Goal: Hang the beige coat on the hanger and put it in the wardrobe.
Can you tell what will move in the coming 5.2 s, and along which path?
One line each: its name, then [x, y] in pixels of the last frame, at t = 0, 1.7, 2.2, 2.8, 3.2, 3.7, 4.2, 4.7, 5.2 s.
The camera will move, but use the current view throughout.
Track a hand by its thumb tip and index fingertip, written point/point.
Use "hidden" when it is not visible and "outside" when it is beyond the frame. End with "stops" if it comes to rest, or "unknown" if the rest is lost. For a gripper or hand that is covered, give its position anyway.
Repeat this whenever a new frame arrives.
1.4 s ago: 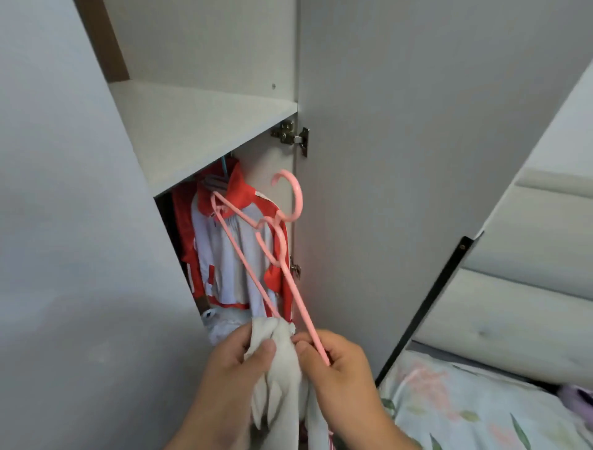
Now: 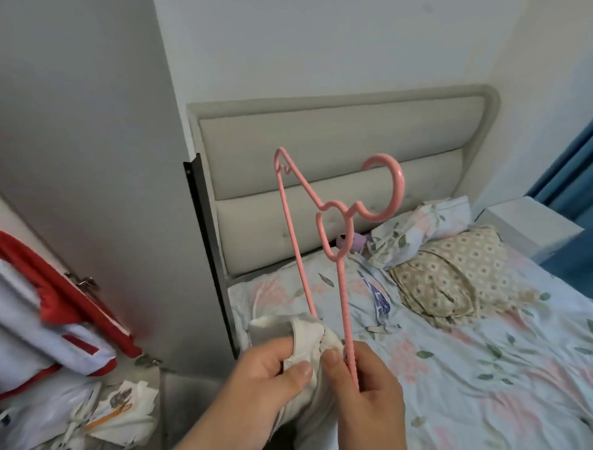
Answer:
pink plastic hanger: [329, 241] hidden outside outside [545, 448] [485, 441] [458, 403] stops
beige zip coat with red stripes: [304, 380] [503, 329] [487, 421] [440, 424] [421, 434] [421, 427] [424, 422] [408, 437] [409, 445]
left hand: [318, 373]/[331, 331] [508, 132]/[521, 134] [474, 304]/[486, 313] [454, 341]/[446, 339] [428, 393]/[411, 368] [401, 370]/[407, 374] [418, 420]/[405, 415] [441, 420]/[441, 423] [445, 418]/[442, 420]

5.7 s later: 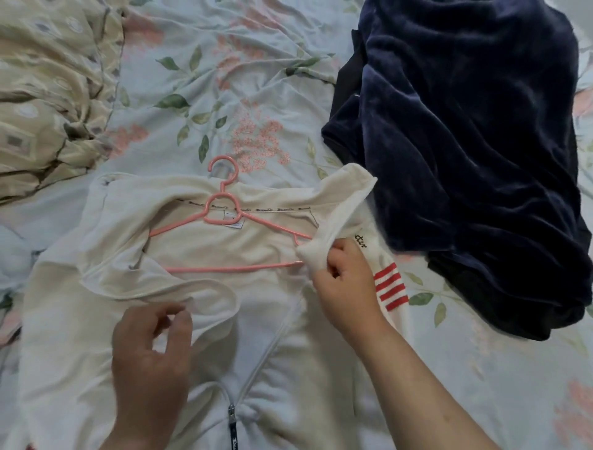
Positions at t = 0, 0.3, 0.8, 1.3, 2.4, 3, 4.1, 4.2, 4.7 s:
beige zip coat with red stripes: [236, 348] [220, 360] [226, 348] [231, 346] [228, 367] [227, 371] [240, 406] [242, 401] [245, 385]
left hand: [180, 317]/[188, 309] [216, 433]/outside outside outside outside outside [242, 372]/[206, 344] [251, 361]/[204, 309] [249, 368]/[208, 323]
right hand: [314, 268]/[320, 284] [238, 281]/[239, 285] outside/[236, 433] [234, 428]/[244, 431] outside outside [249, 350]/[247, 356] [248, 349]/[246, 354] [245, 336]/[244, 342]

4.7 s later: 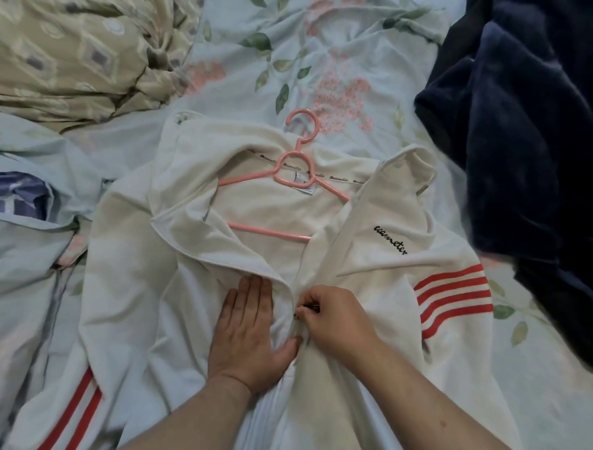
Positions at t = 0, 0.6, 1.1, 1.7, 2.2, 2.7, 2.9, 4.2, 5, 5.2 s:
beige zip coat with red stripes: [292, 357] [292, 320] [288, 319] [296, 305] [289, 298] [288, 314] [292, 318] [283, 306] hidden hidden
left hand: [296, 340]/[260, 285] [294, 339]/[263, 282] [296, 293]/[259, 242] [296, 274]/[257, 225] [297, 273]/[260, 227] [295, 268]/[259, 221] [313, 270]/[282, 248] [268, 220]/[232, 202] unknown
right hand: [299, 307]/[297, 313] [307, 232]/[303, 236] [306, 227]/[305, 231] [302, 214]/[303, 222] [297, 192]/[296, 197] [299, 194]/[292, 197] [300, 198]/[296, 201] [291, 186]/[307, 199] unknown

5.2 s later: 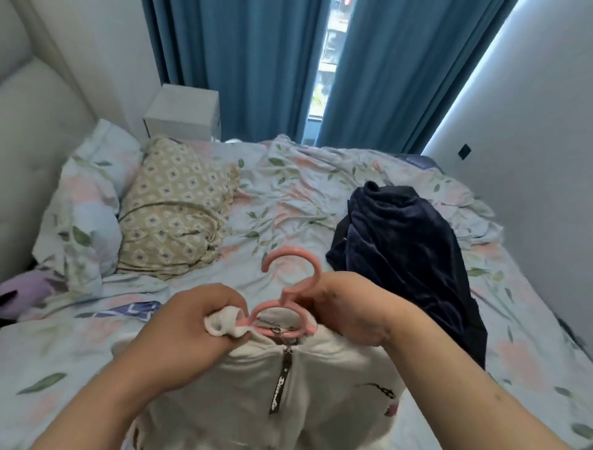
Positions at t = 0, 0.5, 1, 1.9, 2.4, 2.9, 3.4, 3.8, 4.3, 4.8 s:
pink plastic hanger: [281, 322] [162, 345] hidden hidden hidden hidden hidden hidden hidden hidden
beige zip coat with red stripes: [273, 404] outside hidden hidden hidden hidden hidden hidden hidden hidden
left hand: [245, 334]/[248, 318] [20, 354]/[5, 321] unknown
right hand: [293, 317]/[285, 325] [221, 289]/[230, 353] unknown

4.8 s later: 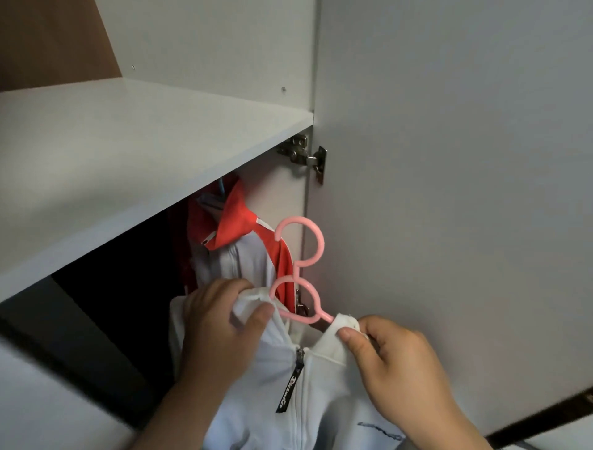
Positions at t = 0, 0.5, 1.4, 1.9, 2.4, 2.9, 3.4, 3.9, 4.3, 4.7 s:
pink plastic hanger: [296, 306] [278, 324] [289, 386] [260, 377] [256, 304] [253, 273] [231, 245] [210, 241] [214, 231] [210, 236]
beige zip coat with red stripes: [292, 404] [287, 382] [276, 374] [268, 356] [244, 308] [226, 267] [217, 257] [205, 259] [210, 258] [222, 286]
left hand: [266, 304]/[253, 294] [258, 310]/[247, 303] [254, 369]/[246, 366] [222, 362]/[211, 351] [206, 283]/[198, 275] [136, 199]/[95, 176] [145, 197]/[128, 201] [145, 196]/[128, 200] [145, 195]/[127, 202] [162, 219]/[126, 197]
right hand: [343, 333]/[356, 347] [313, 331]/[334, 339] [349, 387]/[349, 396] [345, 391]/[358, 397] [325, 328]/[326, 341] [291, 286]/[293, 304] [271, 262]/[274, 275] [250, 252]/[254, 263] [255, 248]/[257, 255] [259, 284]/[270, 261]

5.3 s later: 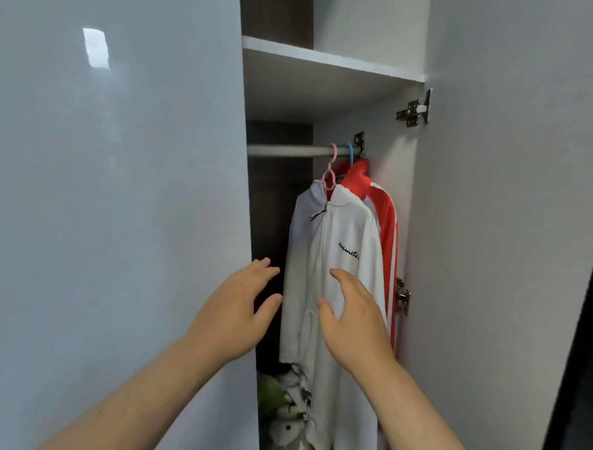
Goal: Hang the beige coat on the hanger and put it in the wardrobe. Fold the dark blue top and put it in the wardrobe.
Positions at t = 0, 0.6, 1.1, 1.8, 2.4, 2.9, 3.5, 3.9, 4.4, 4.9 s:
left hand: [279, 290]/[280, 257] outside unknown
right hand: [320, 297]/[329, 264] outside unknown

